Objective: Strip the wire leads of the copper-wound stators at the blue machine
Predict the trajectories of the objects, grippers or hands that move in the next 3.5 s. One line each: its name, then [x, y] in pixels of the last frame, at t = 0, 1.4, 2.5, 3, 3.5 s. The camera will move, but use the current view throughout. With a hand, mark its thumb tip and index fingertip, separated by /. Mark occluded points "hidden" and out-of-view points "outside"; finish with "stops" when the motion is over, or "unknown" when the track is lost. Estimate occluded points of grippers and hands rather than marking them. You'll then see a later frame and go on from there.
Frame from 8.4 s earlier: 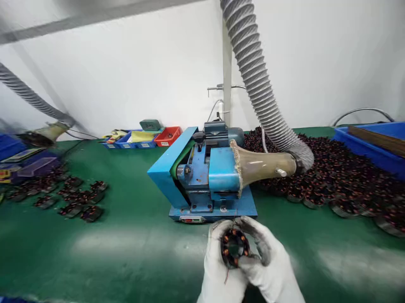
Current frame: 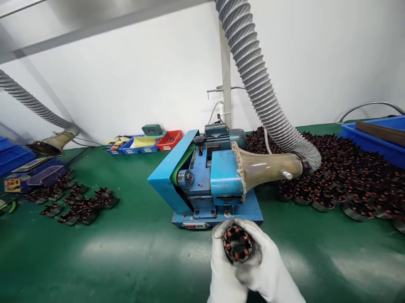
copper-wound black stator: [237, 243] [245, 281] [242, 273] [258, 286] [232, 231]
left hand: [243, 242]/[230, 224] [225, 232]/[238, 244] [236, 245]/[239, 243] unknown
right hand: [233, 257]/[236, 225] [262, 258]/[257, 269] [247, 275]/[247, 261] [252, 248]/[253, 253] [224, 237]/[232, 214]

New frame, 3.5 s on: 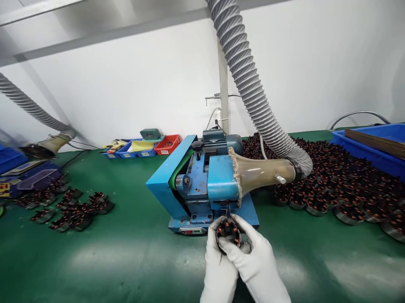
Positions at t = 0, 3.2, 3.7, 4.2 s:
copper-wound black stator: [228, 235] [83, 226] stops
copper-wound black stator: hidden [267, 291] [235, 235] [227, 216]
right hand: [220, 241]/[228, 218] [280, 250]/[285, 274] [222, 243]/[227, 225] [216, 215]/[220, 211]

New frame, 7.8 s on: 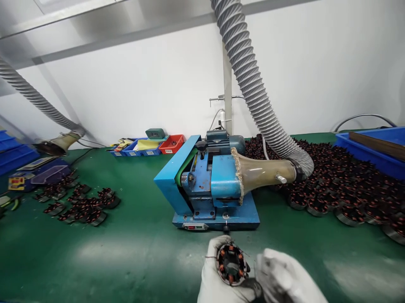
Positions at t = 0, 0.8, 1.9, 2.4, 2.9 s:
copper-wound black stator: [231, 263] [253, 284] hidden hidden hidden
right hand: [271, 251]/[272, 277] [271, 255]/[268, 266] [307, 258]/[289, 264] [282, 230]/[275, 227] [274, 217]/[268, 215]

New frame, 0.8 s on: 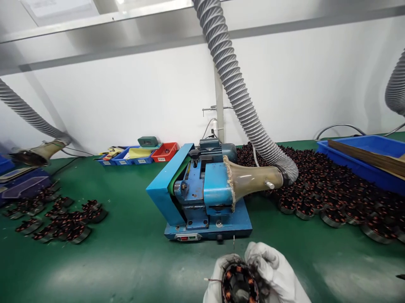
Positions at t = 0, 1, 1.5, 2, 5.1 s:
right hand: [261, 259]/[259, 272] [293, 260]/[279, 268] [270, 235]/[264, 232] [264, 222]/[259, 221] [288, 214]/[286, 208]

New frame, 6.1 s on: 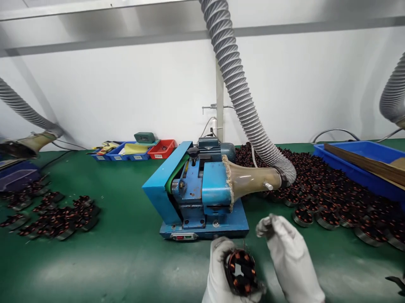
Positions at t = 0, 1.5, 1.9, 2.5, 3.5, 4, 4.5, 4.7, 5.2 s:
copper-wound black stator: [240, 272] [223, 277] [241, 287] [220, 224] [229, 282] [221, 275] [225, 278] [227, 281] [230, 291]
left hand: [253, 277]/[232, 243] [235, 301]/[217, 248] unknown
right hand: [261, 226]/[256, 228] [268, 232]/[268, 256] [240, 236]/[238, 238] [211, 227]/[212, 216] unknown

